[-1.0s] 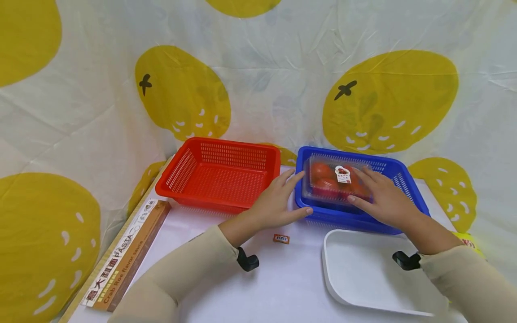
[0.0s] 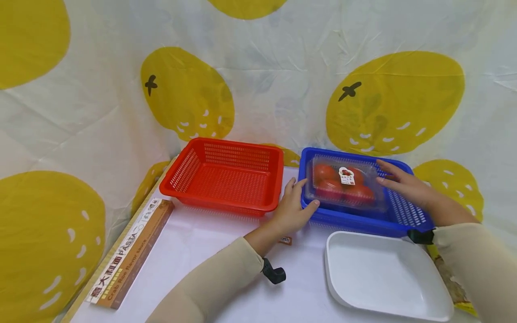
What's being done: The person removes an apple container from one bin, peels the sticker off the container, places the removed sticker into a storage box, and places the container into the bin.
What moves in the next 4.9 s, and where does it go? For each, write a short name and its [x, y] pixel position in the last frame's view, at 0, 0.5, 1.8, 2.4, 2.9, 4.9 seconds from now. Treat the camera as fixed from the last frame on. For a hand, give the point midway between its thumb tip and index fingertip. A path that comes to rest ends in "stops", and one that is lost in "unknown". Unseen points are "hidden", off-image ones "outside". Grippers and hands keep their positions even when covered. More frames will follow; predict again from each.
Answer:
clear plastic container of red fruit: [345, 184] [345, 184] [344, 183] [346, 181] [348, 181] [356, 189]
white fruit label sticker: [347, 177] [347, 177] [346, 176] [345, 174] [347, 174] [357, 175]
left hand: [318, 189] [316, 191] [316, 190] [316, 191] [316, 190] [311, 157]
right hand: [385, 170] [388, 165] [373, 172] [376, 168] [378, 167] [395, 170]

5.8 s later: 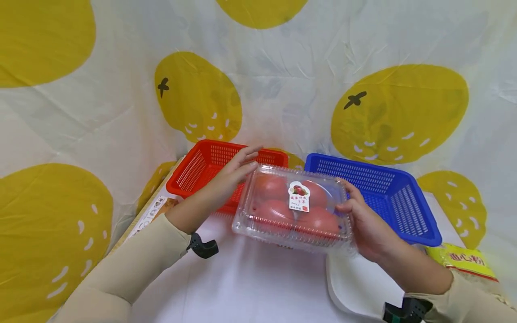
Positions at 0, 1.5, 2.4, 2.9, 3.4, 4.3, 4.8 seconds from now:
clear plastic container of red fruit: [296, 208] [215, 265] stops
white fruit label sticker: [299, 196] [218, 256] [214, 256] [214, 256] [214, 256] [212, 260] [223, 262]
left hand: [265, 155] [195, 226] [195, 235] stops
right hand: [344, 192] [261, 250] [254, 241] [228, 250] [219, 251] [216, 248] [229, 249]

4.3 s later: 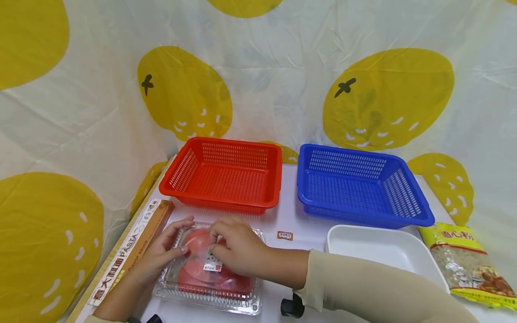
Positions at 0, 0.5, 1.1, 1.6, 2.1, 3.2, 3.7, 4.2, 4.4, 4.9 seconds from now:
white fruit label sticker: [213, 260] [226, 262] [311, 263] [366, 266] [368, 271] [357, 273] stops
left hand: [193, 236] [194, 237] [194, 237] [195, 236] [195, 237] [179, 210] [165, 174] [173, 175] [174, 175] [177, 175]
right hand: [217, 248] [230, 248] [315, 248] [370, 250] [373, 259] [336, 255] [290, 243] [266, 238] [260, 239] [254, 239]

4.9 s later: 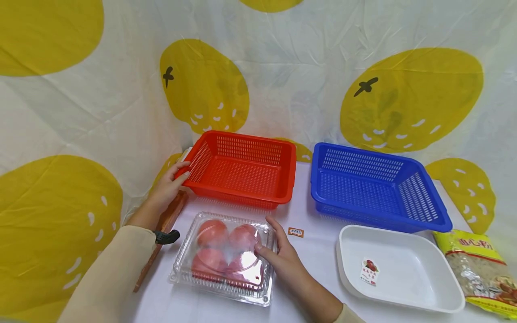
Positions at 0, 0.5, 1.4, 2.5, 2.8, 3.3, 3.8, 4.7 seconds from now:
clear plastic container of red fruit: [225, 256] [225, 257] [224, 253] [243, 186] [247, 166] [243, 152] [232, 159] [229, 159]
right hand: [266, 232] [262, 238] [266, 233] [291, 164] [290, 142] [278, 134] [261, 140] [260, 142]

